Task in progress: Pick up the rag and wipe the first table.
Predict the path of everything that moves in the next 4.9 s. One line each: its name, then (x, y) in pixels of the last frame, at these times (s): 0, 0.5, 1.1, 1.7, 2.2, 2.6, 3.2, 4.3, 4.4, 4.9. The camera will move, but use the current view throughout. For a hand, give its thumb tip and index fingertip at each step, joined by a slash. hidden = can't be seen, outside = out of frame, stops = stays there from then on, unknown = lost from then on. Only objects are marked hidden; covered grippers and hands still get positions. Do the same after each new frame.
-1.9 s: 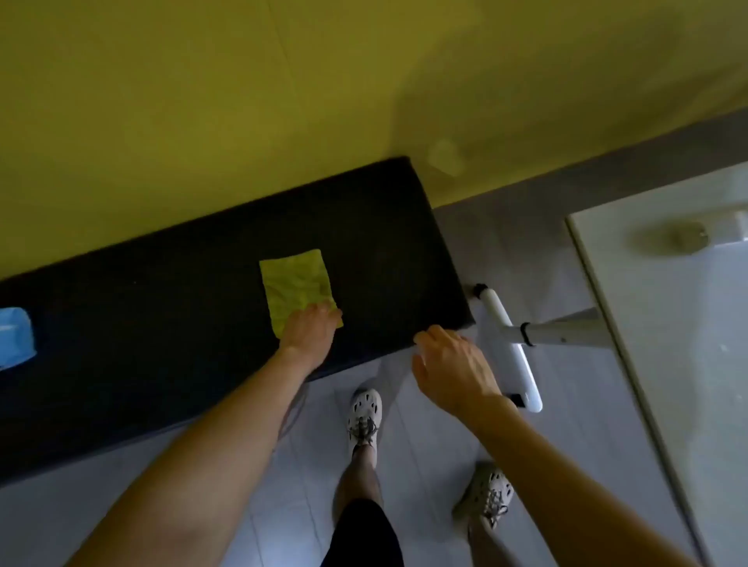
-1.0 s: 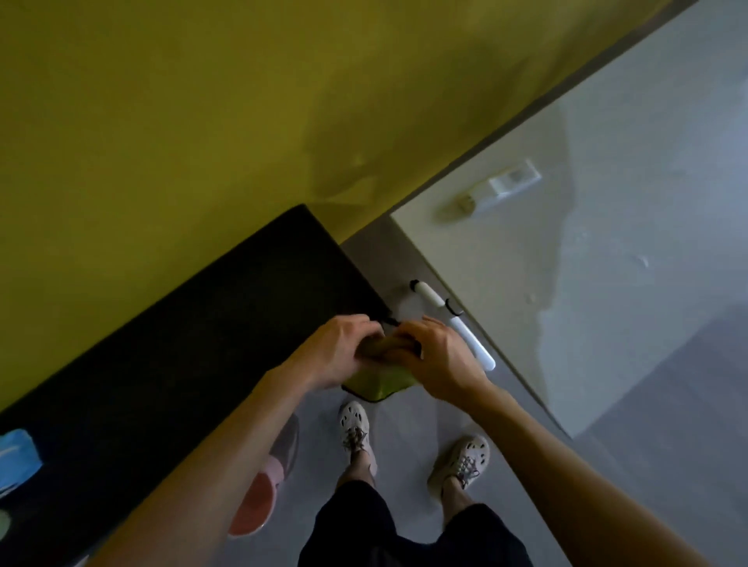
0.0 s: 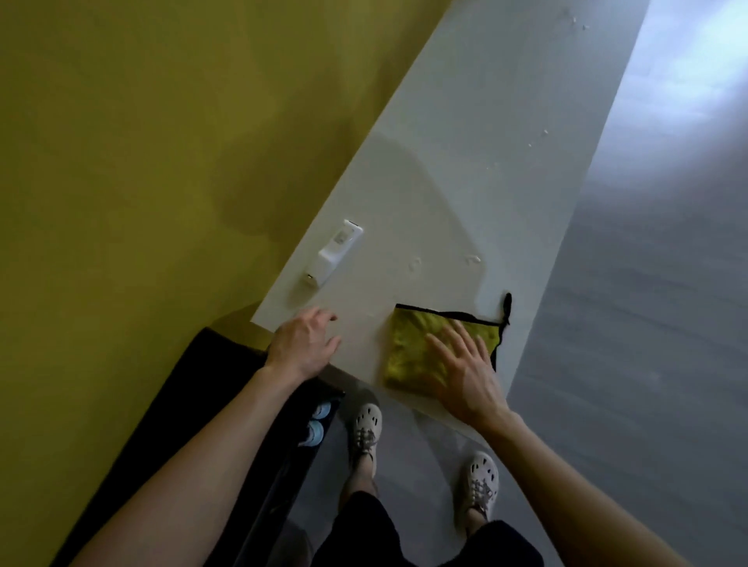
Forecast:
yellow rag with black trim: (442, 348) (441, 355) (413, 341) (439, 352) (452, 394) (512, 313) (515, 310) (488, 384) (477, 394) (415, 364)
left hand: (342, 335)/(333, 317) (330, 274)/(312, 263) (324, 289)/(324, 244) (311, 346)/(306, 267) (362, 378)/(398, 307) (358, 379)/(396, 308) (359, 381)/(397, 307) (349, 370)/(351, 310) (348, 369)/(349, 309) (286, 335)/(263, 294)
right hand: (423, 370)/(430, 334) (402, 362)/(435, 322) (367, 347)/(399, 305) (403, 352)/(429, 318) (415, 382)/(442, 348) (486, 303)/(513, 276) (488, 301)/(517, 276) (467, 388)/(489, 353) (439, 387)/(463, 351) (382, 367)/(390, 331)

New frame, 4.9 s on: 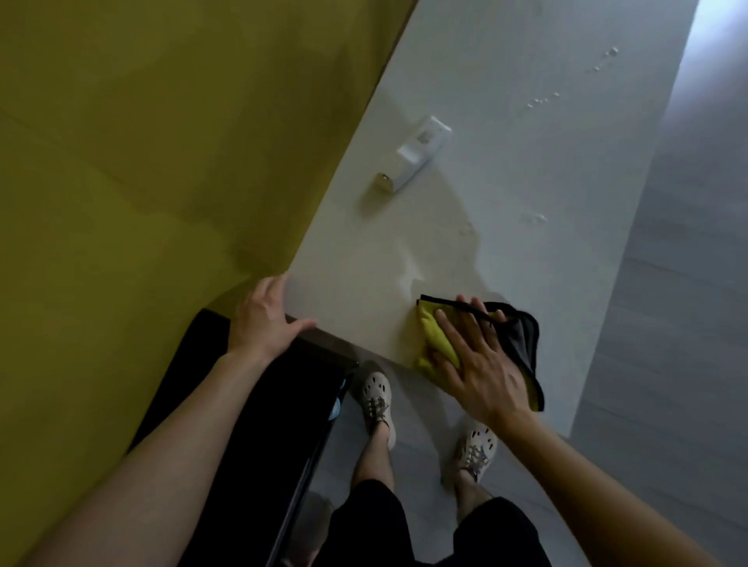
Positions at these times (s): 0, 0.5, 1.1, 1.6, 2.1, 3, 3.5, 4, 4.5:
yellow rag with black trim: (479, 348) (376, 243) (346, 275) (322, 288) (321, 294) (505, 302) (478, 296) (567, 217) (603, 207)
left hand: (316, 320)/(281, 273) (298, 311)/(283, 274) (293, 310)/(273, 304) (279, 310)/(265, 308) (265, 316)/(264, 298) (410, 312)/(373, 230) (426, 310)/(368, 231) (439, 308)/(369, 228) (433, 309)/(364, 230)
right hand: (439, 354)/(444, 311) (326, 243)/(341, 204) (299, 298)/(303, 243) (280, 304)/(274, 268) (278, 308)/(264, 276) (465, 289)/(478, 250) (431, 312)/(427, 266) (524, 203)/(549, 167) (569, 192)/(590, 157)

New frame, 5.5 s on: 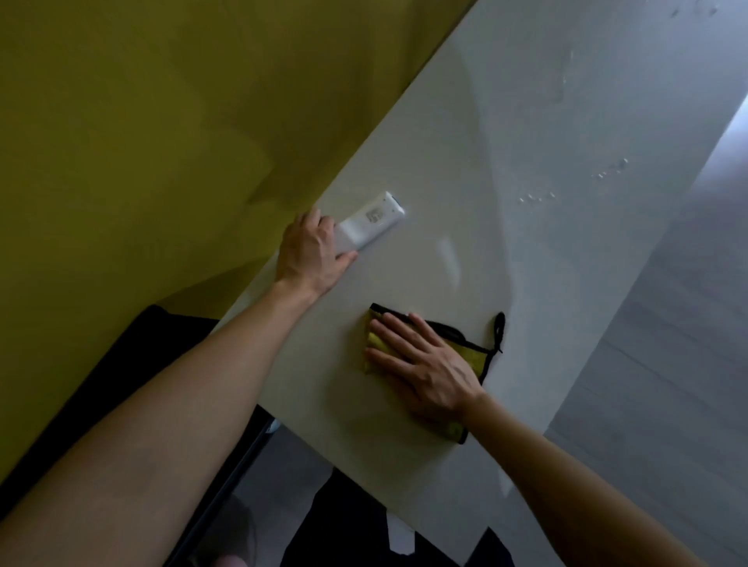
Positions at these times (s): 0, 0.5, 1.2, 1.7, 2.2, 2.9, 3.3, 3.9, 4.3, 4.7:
yellow rag with black trim: (429, 368) (394, 329) (331, 305) (323, 275) (324, 271) (437, 217) (447, 300) (526, 312) (570, 284) (622, 250)
small white rectangular bottle: (360, 228) (292, 360) (300, 375) stops
left hand: (357, 253)/(329, 231) (260, 372)/(268, 330) (254, 302)/(232, 274) (277, 314)/(255, 283) (279, 312)/(256, 278) (288, 306)/(278, 264) (402, 355)/(358, 273) (487, 367)/(429, 268) stops
right hand: (390, 367)/(369, 339) (350, 338)/(336, 304) (277, 322)/(262, 292) (270, 291)/(260, 258) (275, 283)/(264, 255) (397, 205)/(400, 174) (406, 309)/(397, 271) (491, 326)/(479, 278) (528, 280)/(534, 249) (596, 239)/(603, 207)

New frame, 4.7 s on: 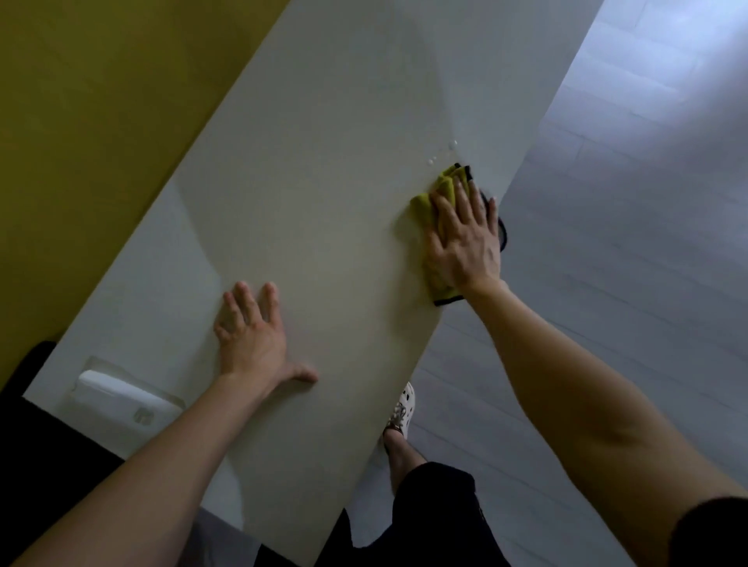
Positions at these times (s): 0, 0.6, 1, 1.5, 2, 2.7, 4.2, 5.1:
yellow rag with black trim: (457, 234) (389, 332) (397, 318) (484, 151) (433, 227) (415, 155) (304, 119) (307, 27)
left hand: (327, 374)/(264, 279) (327, 374)/(265, 279) (327, 373)/(261, 278) (402, 280)/(325, 199) (400, 273)/(325, 197) (369, 234)/(309, 186) (328, 208)/(233, 160) (328, 207)/(226, 161)
right hand: (427, 226)/(437, 192) (360, 328)/(351, 297) (354, 328)/(351, 289) (450, 152)/(444, 120) (407, 250)/(375, 234) (393, 175)/(362, 154) (271, 140)/(250, 121) (280, 29)/(265, 13)

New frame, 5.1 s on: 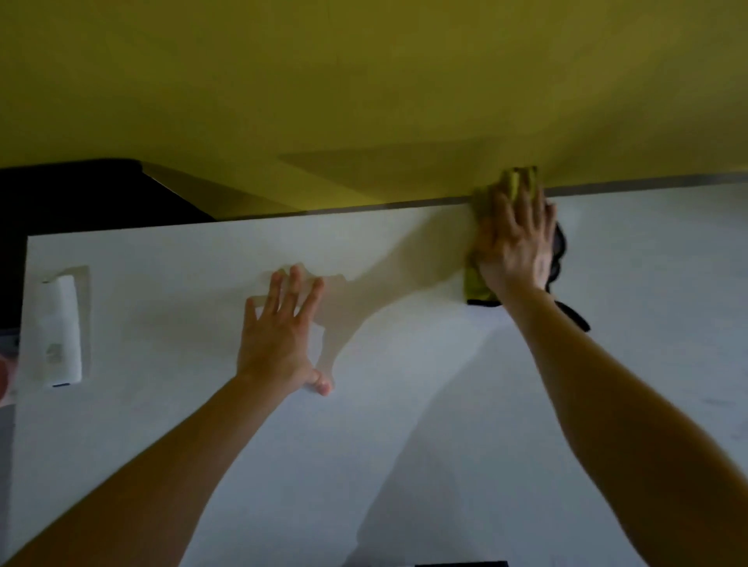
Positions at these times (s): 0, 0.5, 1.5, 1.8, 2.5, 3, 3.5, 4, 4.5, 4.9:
yellow rag with black trim: (514, 240) (413, 269) (394, 368) (568, 380) (666, 459) (698, 496) (634, 507) (590, 488) (676, 469) outside
left hand: (339, 387)/(318, 269) (339, 389)/(318, 270) (340, 396)/(318, 273) (335, 391)/(323, 294) (443, 528)/(449, 407) (446, 517)/(455, 405) (442, 516)/(453, 404) (500, 473)/(489, 404) (617, 409)/(631, 284) (618, 402)/(629, 281)
right hand: (491, 219)/(501, 189) (388, 261)/(398, 206) (347, 354)/(350, 319) (532, 349)/(553, 320) (615, 434)/(644, 403) (666, 474)/(676, 436) (601, 488)/(604, 445) (562, 477)/(556, 437) (625, 456)/(641, 414) outside

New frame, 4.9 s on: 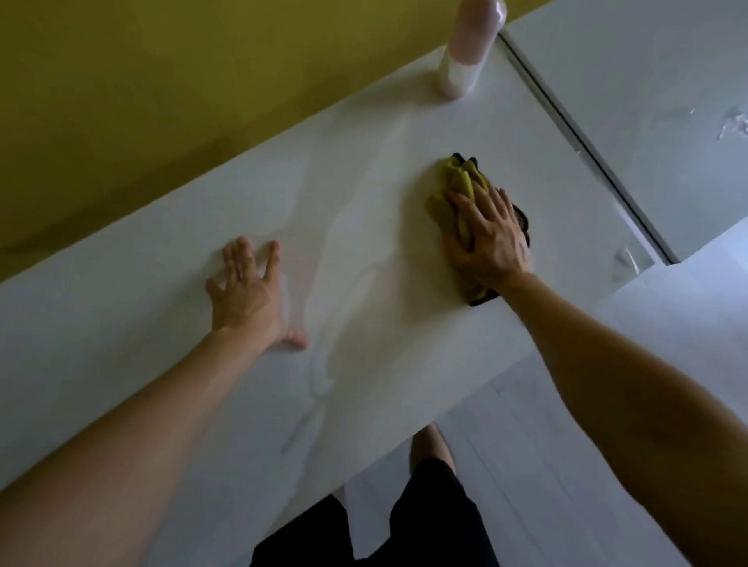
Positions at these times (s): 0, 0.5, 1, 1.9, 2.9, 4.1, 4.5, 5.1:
yellow rag with black trim: (479, 229) (388, 225) (368, 288) (334, 167) (292, 173) (159, 258) (158, 340) (249, 292)
left hand: (314, 343)/(268, 235) (314, 342)/(254, 232) (313, 342)/(251, 230) (244, 309)/(166, 214) (211, 309)/(129, 231) (157, 412)/(32, 344) (149, 420)/(58, 400) (251, 481)/(130, 422)
right hand: (446, 230)/(453, 189) (357, 234)/(335, 196) (344, 309)/(306, 282) (291, 163)/(294, 132) (255, 164)/(261, 116) (129, 266)/(96, 231) (119, 375)/(89, 323) (226, 304)/(204, 256)

